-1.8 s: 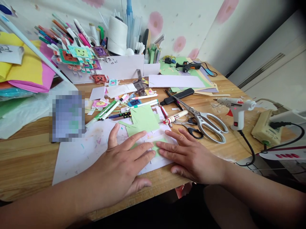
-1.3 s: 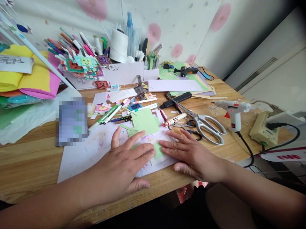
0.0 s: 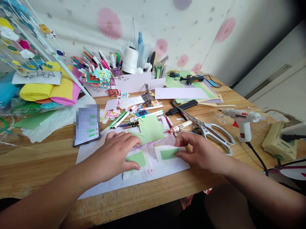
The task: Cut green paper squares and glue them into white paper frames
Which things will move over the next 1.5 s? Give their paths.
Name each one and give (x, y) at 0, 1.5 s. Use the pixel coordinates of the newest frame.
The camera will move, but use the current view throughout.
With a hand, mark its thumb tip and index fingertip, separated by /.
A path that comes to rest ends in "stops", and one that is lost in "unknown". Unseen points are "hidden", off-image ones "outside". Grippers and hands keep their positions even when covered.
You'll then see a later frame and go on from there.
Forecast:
left hand: (139, 166)/(140, 148) (164, 159)/(161, 150)
right hand: (178, 151)/(178, 150) (173, 149)/(167, 139)

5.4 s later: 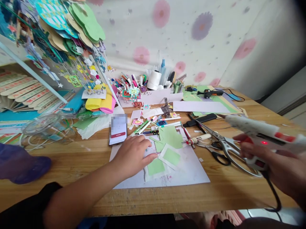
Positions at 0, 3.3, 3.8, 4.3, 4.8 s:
green paper square with white paper frame: (171, 156) (189, 156) (191, 158) (190, 158) (187, 151)
left hand: (156, 155)/(150, 150) (114, 144)/(112, 128) (104, 142)/(108, 137) (102, 143)/(109, 137) (188, 149)/(186, 147)

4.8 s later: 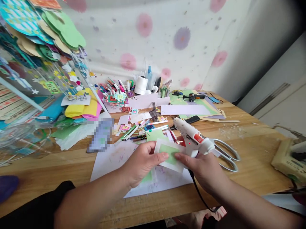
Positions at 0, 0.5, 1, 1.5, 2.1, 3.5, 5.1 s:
green paper square with white paper frame: (169, 155) (159, 145) (157, 142) (157, 142) (157, 142) (156, 143) (160, 148)
white hot glue gun: (194, 139) (192, 152) (191, 166) (190, 168) (191, 168) (205, 163) (243, 128)
left hand: (169, 153)/(169, 151) (159, 143)/(159, 143) (157, 144)/(153, 150) (156, 146)/(152, 151) (157, 145)/(153, 151) (155, 143)/(155, 143) (160, 145)/(163, 143)

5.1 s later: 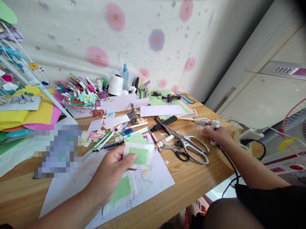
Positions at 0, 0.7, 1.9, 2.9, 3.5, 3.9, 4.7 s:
green paper square with white paper frame: (138, 156) (141, 161) (148, 179) (146, 179) (148, 168) (145, 162) (145, 180)
left hand: (138, 153)/(142, 150) (141, 158)/(143, 157) (146, 173)/(141, 179) (147, 163)/(144, 170) (143, 157)/(143, 163) (140, 153)/(139, 159) (146, 166)/(143, 172)
right hand: (205, 128)/(206, 129) (227, 121)/(225, 115) (148, 172)/(152, 173) (146, 169)/(150, 170) (155, 161)/(159, 162) (158, 149)/(158, 150) (146, 165)/(148, 167)

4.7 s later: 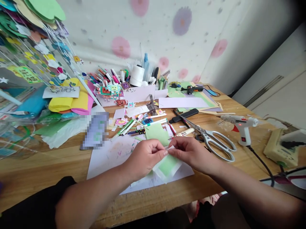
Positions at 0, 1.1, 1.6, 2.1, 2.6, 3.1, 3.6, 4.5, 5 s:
green paper square with white paper frame: (167, 165) (162, 146) (160, 145) (161, 145) (160, 147) stops
white hot glue gun: (242, 125) (242, 125) (229, 123) (254, 114) (212, 155) (203, 155) (204, 155) stops
left hand: (168, 152)/(165, 157) (161, 139)/(158, 146) (160, 138)/(157, 145) (159, 138)/(154, 149) (159, 140)/(153, 151) (159, 142)/(157, 153) (159, 143)/(158, 153) (160, 144)/(154, 155) (159, 142)/(152, 154)
right hand: (168, 152)/(169, 154) (240, 131)/(251, 138) (228, 124)/(233, 127) (244, 124)/(244, 121) (196, 162)/(191, 157) (192, 158)/(195, 164) (191, 160)/(194, 163) (194, 161)/(187, 155) (195, 164)/(183, 153)

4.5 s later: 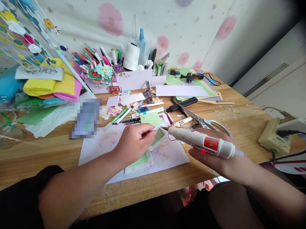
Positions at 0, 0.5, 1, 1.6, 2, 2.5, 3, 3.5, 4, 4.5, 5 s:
green paper square with white paper frame: (157, 137) (157, 135) (157, 133) (156, 129) (158, 132) (162, 138) (162, 145) (162, 146) (162, 148) (163, 152) (162, 147)
white hot glue gun: (205, 141) (204, 143) (208, 143) (214, 149) (255, 111) (247, 118) stops
left hand: (155, 132)/(149, 143) (155, 130)/(147, 142) (155, 128)/(148, 140) (155, 126)/(149, 135) (158, 126)/(152, 132) (162, 131)/(156, 139) (163, 136)/(156, 147) (165, 139)/(159, 148) (163, 140)/(154, 151) (164, 145)/(151, 151) (162, 137)/(151, 150)
right hand: (191, 148)/(184, 143) (192, 151)/(180, 141) (195, 151)/(184, 142) (202, 156)/(193, 152) (237, 111)/(236, 115) (277, 99)/(277, 88) (172, 126)/(174, 135) (169, 133)/(168, 132) (166, 136)/(168, 139) (164, 136)/(167, 140) (164, 132)/(166, 140)

